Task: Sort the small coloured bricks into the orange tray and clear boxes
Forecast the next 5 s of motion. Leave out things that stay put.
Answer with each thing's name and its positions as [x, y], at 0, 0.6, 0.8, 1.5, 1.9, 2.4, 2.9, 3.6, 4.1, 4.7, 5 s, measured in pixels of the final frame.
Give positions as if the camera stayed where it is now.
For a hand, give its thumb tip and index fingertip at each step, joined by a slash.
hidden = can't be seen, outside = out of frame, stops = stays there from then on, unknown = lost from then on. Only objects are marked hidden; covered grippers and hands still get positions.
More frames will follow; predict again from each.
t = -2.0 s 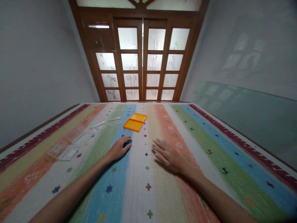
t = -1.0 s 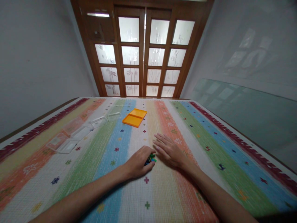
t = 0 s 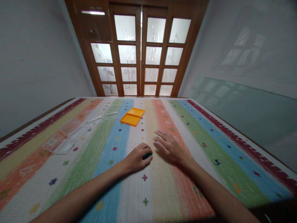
orange hinged tray: [133, 116] [133, 116] [133, 116] [133, 116] [133, 116] [132, 116] [135, 120] [143, 128] stops
left hand: [152, 157]/[154, 157] [138, 134]/[134, 145] [131, 136]/[130, 141] [121, 143]/[125, 140] [116, 140]/[121, 133] [118, 140]/[119, 133] [119, 142]/[120, 141] [119, 143]/[119, 140] [119, 141]/[119, 140] [113, 121]/[116, 116] [114, 121]/[116, 122]
right hand: [158, 144]/[153, 141] [159, 143]/[153, 142] [158, 144]/[153, 142] [157, 146]/[152, 143] [152, 143]/[149, 141] [131, 125]/[132, 122] [139, 129]/[140, 130] [149, 139]/[149, 142] stops

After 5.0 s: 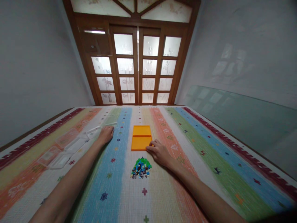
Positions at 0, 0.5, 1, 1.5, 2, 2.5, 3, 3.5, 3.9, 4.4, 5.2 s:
clear hinged box: [111, 121] [119, 137] [120, 142] stops
clear hinged box: [93, 129] [93, 129] [93, 129] [93, 129] [94, 128] [97, 135] [100, 146] [100, 149] stops
left hand: [113, 131]/[115, 132] [119, 149]/[122, 149] [121, 154]/[125, 155] [121, 154]/[125, 152] [98, 132]/[100, 129] [99, 144]/[101, 145] [97, 159]/[100, 160] [98, 162]/[101, 162] stops

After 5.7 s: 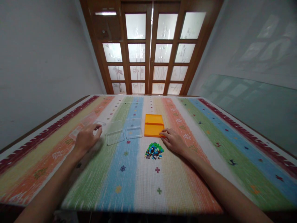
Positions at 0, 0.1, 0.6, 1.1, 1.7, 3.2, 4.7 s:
pinkish clear hinged box: [91, 121] [91, 121] [93, 120] [144, 134] [181, 132] [179, 130] [176, 129]
clear box with white label: [76, 135] [76, 135] [76, 135] [76, 135] [76, 135] [100, 123] [194, 136]
left hand: [100, 129]/[101, 128] [97, 128]/[97, 127] [96, 125]/[96, 128] [135, 153]/[139, 155] [117, 141]/[120, 135] [106, 132]/[107, 130] [142, 149]/[135, 158]
right hand: [163, 137]/[159, 136] [162, 137]/[159, 135] [164, 134]/[161, 133] [156, 155]/[150, 149] [178, 142]/[178, 145] [174, 140]/[172, 136] [192, 144]/[192, 149]

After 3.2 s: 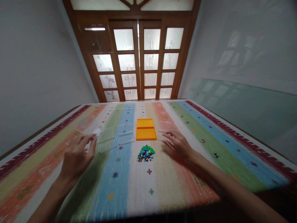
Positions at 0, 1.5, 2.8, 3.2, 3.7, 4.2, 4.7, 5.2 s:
clear box with white label: [89, 131] [181, 135] stops
left hand: [96, 139]/[97, 137] [134, 153]/[127, 163] [134, 147]/[139, 146] [134, 152]/[140, 150] [135, 153]/[139, 153] [135, 160]/[137, 161] [137, 160]/[136, 162] [138, 160]/[137, 162]
right hand: [164, 141]/[161, 138] [181, 143]/[182, 148] [164, 149]/[161, 150] [158, 149]/[156, 151] [159, 150]/[158, 153] stops

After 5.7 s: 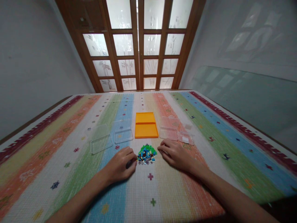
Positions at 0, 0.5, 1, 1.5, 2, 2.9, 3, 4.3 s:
small brown brick: [137, 160] [137, 160] [109, 136] [105, 142] [105, 142] hidden hidden hidden
left hand: [136, 161]/[137, 164] [136, 161]/[137, 164] [108, 138]/[108, 139] [105, 143]/[104, 146] [104, 143]/[104, 146] [133, 159]/[135, 161] [132, 159]/[135, 162] [140, 164]/[141, 168]

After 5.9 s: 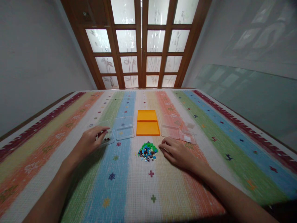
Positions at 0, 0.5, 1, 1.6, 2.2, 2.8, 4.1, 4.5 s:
left hand: [107, 133]/[110, 132] [139, 155]/[142, 152] [141, 158]/[144, 156] [140, 154]/[141, 155] [138, 156]/[141, 155] [137, 153]/[140, 154] [138, 151]/[140, 150] [125, 134]/[126, 133]

